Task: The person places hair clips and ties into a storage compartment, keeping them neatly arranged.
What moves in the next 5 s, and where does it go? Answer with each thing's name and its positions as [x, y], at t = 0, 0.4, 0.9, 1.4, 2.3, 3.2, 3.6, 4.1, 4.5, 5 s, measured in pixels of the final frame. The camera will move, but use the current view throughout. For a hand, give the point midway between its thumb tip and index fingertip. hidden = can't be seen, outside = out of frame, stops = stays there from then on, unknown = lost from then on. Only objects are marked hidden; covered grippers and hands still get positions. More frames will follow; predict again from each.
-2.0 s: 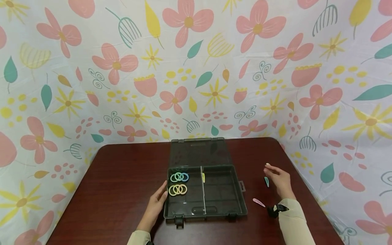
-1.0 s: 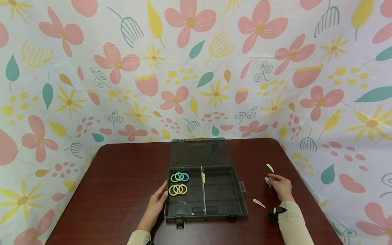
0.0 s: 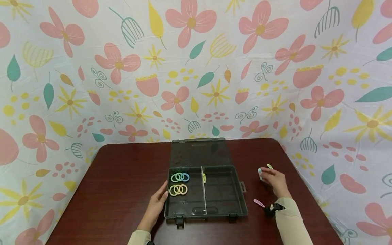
blue snap hair clip: [260, 174] [252, 168] [236, 164] [220, 166] [209, 176] stops
right hand: [267, 171] [259, 164] [244, 161] [227, 164] [216, 174] [214, 175] [214, 176] [224, 166] [245, 163] [259, 177]

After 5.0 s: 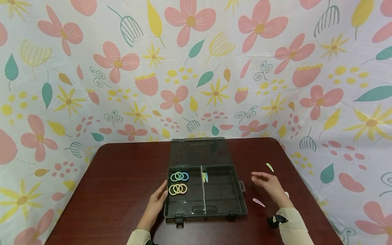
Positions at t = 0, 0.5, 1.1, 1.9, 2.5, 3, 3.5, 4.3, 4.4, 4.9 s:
pink snap hair clip: [259, 202] [259, 202] [258, 202] [260, 194] [252, 177] [231, 172] [215, 174] [210, 177] stops
right hand: [259, 176] [265, 193] [266, 201] [267, 194] [258, 176] [237, 169] [222, 172] [216, 175] stops

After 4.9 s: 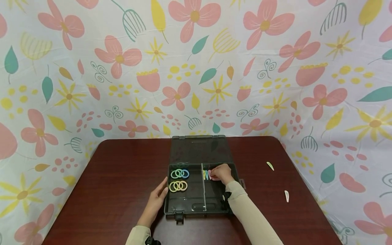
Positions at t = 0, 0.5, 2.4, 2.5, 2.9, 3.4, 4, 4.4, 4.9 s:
white snap hair clip: [287, 196] [287, 196] [287, 196] [287, 196] [287, 196] [286, 195] [276, 185] [266, 175] [254, 168]

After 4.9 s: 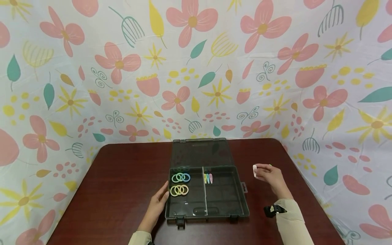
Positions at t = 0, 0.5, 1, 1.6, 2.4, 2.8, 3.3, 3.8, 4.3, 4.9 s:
white snap hair clip: [255, 171] [241, 164] [226, 165] [217, 173] [215, 177] stops
right hand: [262, 167] [248, 162] [233, 164] [223, 171] [222, 176] [221, 176] [221, 176] [223, 175] [235, 164] [262, 156]

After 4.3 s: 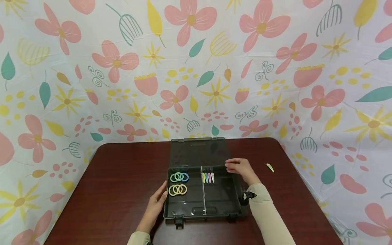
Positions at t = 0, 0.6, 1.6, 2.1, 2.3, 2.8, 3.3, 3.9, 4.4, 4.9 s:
pale yellow-green snap hair clip: [270, 167] hidden [269, 166] [269, 166] [268, 166] [269, 167] [264, 163] [253, 157] [239, 157] [225, 164]
right hand: [233, 163] [260, 155] [278, 164] [275, 166] [276, 167] [276, 166] [272, 161] [261, 155] [246, 156] [232, 162]

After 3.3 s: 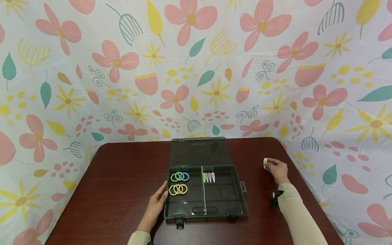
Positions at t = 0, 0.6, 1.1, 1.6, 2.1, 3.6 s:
pale yellow-green snap hair clip: [265, 163] [254, 157] [239, 157] [226, 164] [218, 171] [217, 176]
right hand: [273, 161] [261, 155] [247, 155] [233, 162] [224, 170] [224, 175]

